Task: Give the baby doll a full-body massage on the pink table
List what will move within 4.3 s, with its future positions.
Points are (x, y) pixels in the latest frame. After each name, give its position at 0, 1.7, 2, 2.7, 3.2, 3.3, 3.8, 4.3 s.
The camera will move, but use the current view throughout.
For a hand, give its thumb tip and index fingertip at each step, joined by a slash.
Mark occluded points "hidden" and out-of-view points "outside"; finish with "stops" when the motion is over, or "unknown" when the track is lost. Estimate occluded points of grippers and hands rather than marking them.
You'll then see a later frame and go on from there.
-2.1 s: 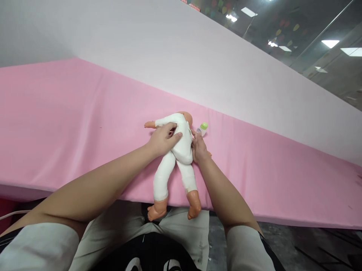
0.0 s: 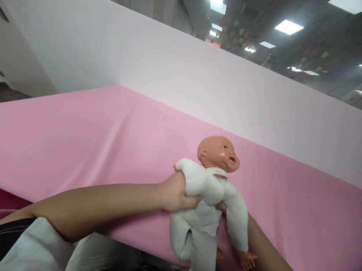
baby doll in white outfit: (207, 197) (202, 231) (200, 229) (203, 201) (200, 189) (199, 188) (197, 178) (196, 179)
left hand: (199, 201)/(213, 188) (191, 209)/(208, 196) unknown

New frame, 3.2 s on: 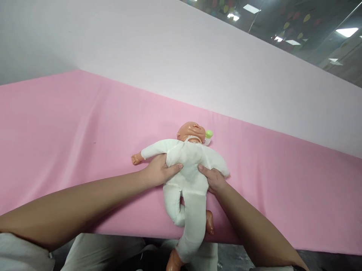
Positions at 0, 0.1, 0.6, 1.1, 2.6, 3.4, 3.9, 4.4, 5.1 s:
baby doll in white outfit: (189, 172) (188, 171) (186, 163) (185, 164) (181, 158) stops
left hand: (184, 165)/(182, 165) (183, 164)/(182, 163) (181, 156)/(168, 162) (166, 170)/(176, 165) (156, 184)/(175, 169) (189, 113)/(188, 112) (185, 121)/(182, 114) stops
right hand: (198, 165)/(191, 163) (198, 163)/(192, 161) (198, 160)/(204, 168) (199, 168)/(191, 163) (187, 181)/(187, 156) (192, 117)/(196, 111) (187, 121)/(192, 118) (192, 122)/(193, 119) unknown

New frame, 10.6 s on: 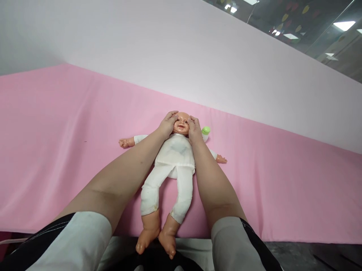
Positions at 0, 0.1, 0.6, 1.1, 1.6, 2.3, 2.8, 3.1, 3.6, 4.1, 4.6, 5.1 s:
left hand: (177, 116)/(178, 112) (177, 115)/(178, 112) (177, 127)/(174, 119) (179, 129)/(175, 119) (176, 125)/(175, 120) (178, 126)/(175, 120) (176, 125)/(176, 120) (181, 130)/(175, 120) (175, 125)/(173, 119) (180, 130)/(174, 120) (175, 125)/(174, 120) (179, 129)/(174, 120)
right hand: (188, 118)/(189, 114) (188, 118)/(189, 114) (182, 129)/(191, 121) (180, 131)/(186, 124) (190, 126)/(189, 122) (185, 128)/(191, 121) (190, 125)/(191, 121) (179, 130)/(190, 121) (188, 127)/(191, 121) (180, 130)/(190, 122) (187, 127)/(191, 122) (179, 130)/(190, 123)

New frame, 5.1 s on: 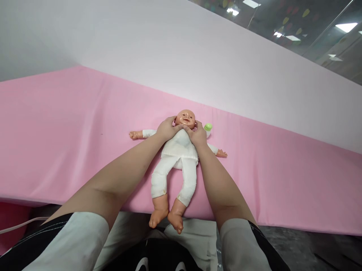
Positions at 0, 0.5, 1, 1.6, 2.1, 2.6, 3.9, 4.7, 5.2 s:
left hand: (184, 125)/(179, 118) (179, 120)/(178, 117) (185, 125)/(180, 119) (179, 120)/(178, 117) (184, 125)/(179, 118) (178, 120)/(178, 117) (203, 115)/(204, 122) (184, 112)/(192, 116) (165, 97)/(183, 102)
right hand: (184, 126)/(193, 120) (191, 123)/(194, 119) (185, 126)/(193, 120) (192, 123)/(194, 119) (185, 126)/(193, 122) (194, 124)/(194, 120) (204, 132)/(203, 122) (189, 130)/(187, 117) (166, 144)/(168, 121)

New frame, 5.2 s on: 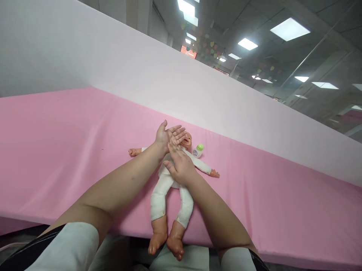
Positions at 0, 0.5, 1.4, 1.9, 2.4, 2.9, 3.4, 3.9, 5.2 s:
left hand: (167, 121)/(181, 126) (176, 127)/(191, 135) (176, 129)/(192, 137) (167, 123)/(182, 129) (173, 125)/(187, 131) (176, 154)/(179, 153) (176, 158)/(179, 153) (183, 180)/(192, 173) (173, 154)/(177, 151)
right hand: (164, 161)/(168, 141) (167, 159)/(177, 137) (169, 156)/(176, 138) (160, 164)/(167, 142) (171, 158)/(175, 141) (180, 183)/(176, 171) (174, 191)/(170, 169) (195, 166)/(191, 155) (168, 201)/(162, 178)

